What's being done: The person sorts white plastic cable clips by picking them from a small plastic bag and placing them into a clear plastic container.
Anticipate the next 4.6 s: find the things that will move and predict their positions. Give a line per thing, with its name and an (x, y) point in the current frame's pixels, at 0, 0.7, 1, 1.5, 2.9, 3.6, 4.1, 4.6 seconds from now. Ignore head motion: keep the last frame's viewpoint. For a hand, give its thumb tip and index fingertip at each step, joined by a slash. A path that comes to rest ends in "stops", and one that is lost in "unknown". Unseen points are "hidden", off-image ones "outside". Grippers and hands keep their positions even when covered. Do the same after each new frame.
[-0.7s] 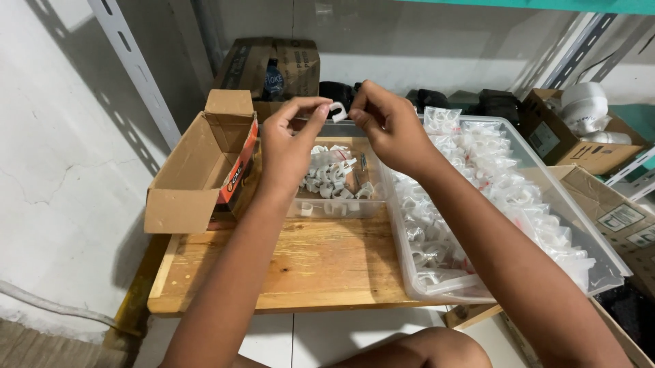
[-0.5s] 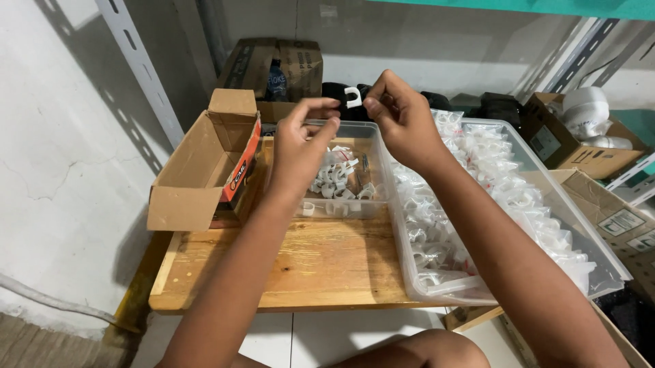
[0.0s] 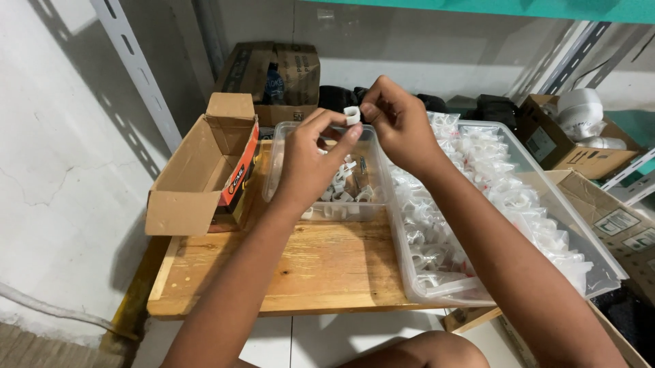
small clear zip bag with red seal: (332, 162) (332, 162) hidden hidden hidden (334, 162) (333, 144) (336, 140)
left hand: (360, 130)/(355, 125) (344, 118)/(345, 108) (346, 131)/(348, 133) (354, 128)/(346, 120) (344, 122)/(344, 103) (328, 167)/(331, 157) (325, 128)/(331, 116) (321, 123)/(331, 107)
right hand: (364, 103)/(364, 109) (359, 107)/(362, 116) (359, 104)/(360, 114) (358, 102)/(359, 112) (369, 98)/(365, 107) (367, 125)/(366, 122) (372, 113)/(368, 111) (364, 122)/(360, 125)

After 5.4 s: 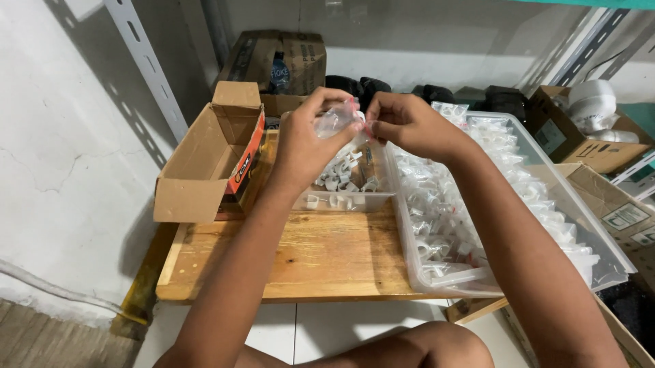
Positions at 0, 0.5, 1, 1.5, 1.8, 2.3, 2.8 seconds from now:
small clear zip bag with red seal: (339, 131) (349, 147) (348, 140) (343, 123) (326, 136) (322, 156) (337, 159)
white plastic cable clip: hidden hidden hidden hidden hidden (353, 161) (359, 130)
left hand: (362, 130)/(355, 102) (361, 137)/(354, 107) (357, 124)/(351, 115) (341, 112)/(343, 115) (315, 123)/(314, 104) (309, 122)/(295, 98) (352, 124)/(348, 106)
right hand: (372, 129)/(368, 130) (364, 108)/(367, 103) (360, 114)/(352, 101) (356, 117)/(357, 104) (363, 155)/(358, 150) (345, 176)/(339, 169) (365, 128)/(364, 127)

